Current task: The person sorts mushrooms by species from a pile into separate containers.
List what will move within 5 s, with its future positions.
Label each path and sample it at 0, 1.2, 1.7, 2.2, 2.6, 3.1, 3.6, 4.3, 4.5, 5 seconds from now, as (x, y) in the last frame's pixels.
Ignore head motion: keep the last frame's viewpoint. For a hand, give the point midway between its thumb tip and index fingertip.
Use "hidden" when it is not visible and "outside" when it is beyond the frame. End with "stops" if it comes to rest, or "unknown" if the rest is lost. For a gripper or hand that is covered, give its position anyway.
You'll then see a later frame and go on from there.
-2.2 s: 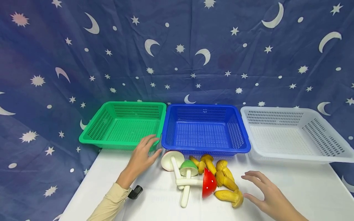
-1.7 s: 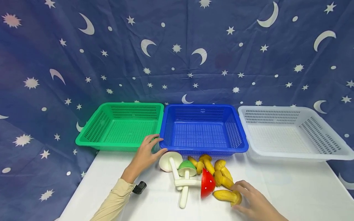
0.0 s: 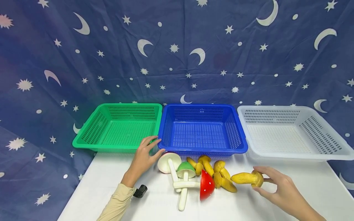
yellow mushroom with a long thick stem: (247, 179) (266, 156) (270, 147) (272, 139) (271, 140) (268, 142) (267, 146) (266, 149) stops
right hand: (253, 179) (273, 158) (277, 149) (278, 141) (275, 140) (272, 143) (269, 146) (268, 144) (268, 143) (265, 144)

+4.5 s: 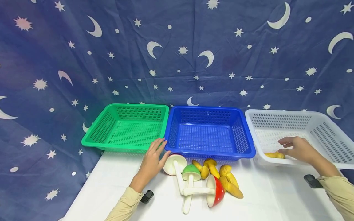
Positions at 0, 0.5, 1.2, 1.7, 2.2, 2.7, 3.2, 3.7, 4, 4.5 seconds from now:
yellow mushroom with a round cap: (229, 174) (229, 174) (229, 174) (229, 174) (229, 174) (229, 174) (228, 172) (232, 170) (236, 168) (243, 167)
right hand: (277, 148) (274, 149) (259, 162) (245, 172) (237, 173) (230, 175) (229, 175) (234, 173) (237, 172) (244, 169)

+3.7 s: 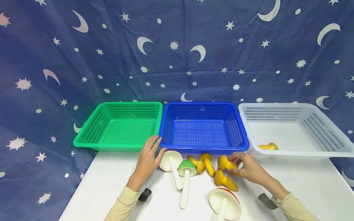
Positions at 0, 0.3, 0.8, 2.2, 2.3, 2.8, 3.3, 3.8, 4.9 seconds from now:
yellow mushroom with a round cap: (227, 164) (230, 162) (237, 161) (258, 144) (260, 143) (266, 136) (266, 132) (264, 136) (263, 138)
right hand: (229, 167) (232, 166) (238, 163) (259, 146) (261, 145) (267, 139) (268, 134) (265, 137) (261, 139)

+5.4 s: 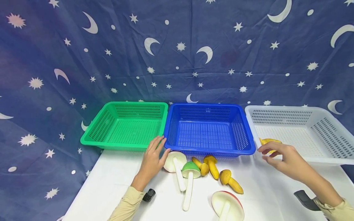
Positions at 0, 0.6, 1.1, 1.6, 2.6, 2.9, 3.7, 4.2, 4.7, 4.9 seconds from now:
yellow mushroom with a brownish cap: (231, 181) (231, 181) (231, 181) (231, 181) (231, 180) (232, 180) (241, 174) (251, 168) (266, 163) (271, 158)
red spotted mushroom with a white stem: (226, 208) (226, 208) (223, 209) (215, 204) (221, 213) stops
right hand: (260, 155) (237, 190) (227, 203) (222, 195) (234, 186) (233, 185) (247, 178) (257, 173) (271, 165) (277, 162)

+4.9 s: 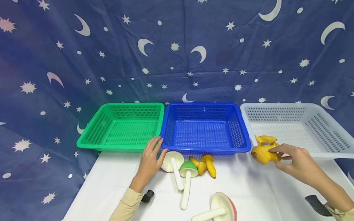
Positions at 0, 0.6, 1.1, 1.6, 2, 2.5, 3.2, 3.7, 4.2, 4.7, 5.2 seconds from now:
yellow mushroom with a brownish cap: (265, 155) (279, 145) (289, 140) (293, 141) (292, 142) (290, 144) (288, 147) stops
right hand: (272, 159) (286, 148) (295, 143) (299, 142) (299, 144) (299, 145) (293, 142) (282, 144) (266, 151) (247, 160) (231, 164)

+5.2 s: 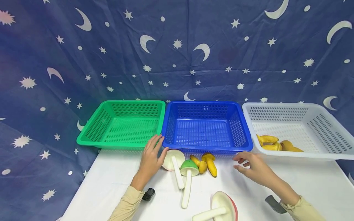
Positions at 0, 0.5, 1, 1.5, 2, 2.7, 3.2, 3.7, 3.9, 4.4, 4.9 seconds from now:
yellow mushroom with a flat cap: (210, 164) (210, 164) (210, 162) (210, 163) (214, 164) (218, 163) (229, 161) (242, 157) (250, 155) (266, 146) (276, 141)
right hand: (233, 164) (218, 167) (209, 168) (209, 167) (214, 168) (218, 167) (229, 166) (243, 163) (252, 161) (268, 152) (278, 146)

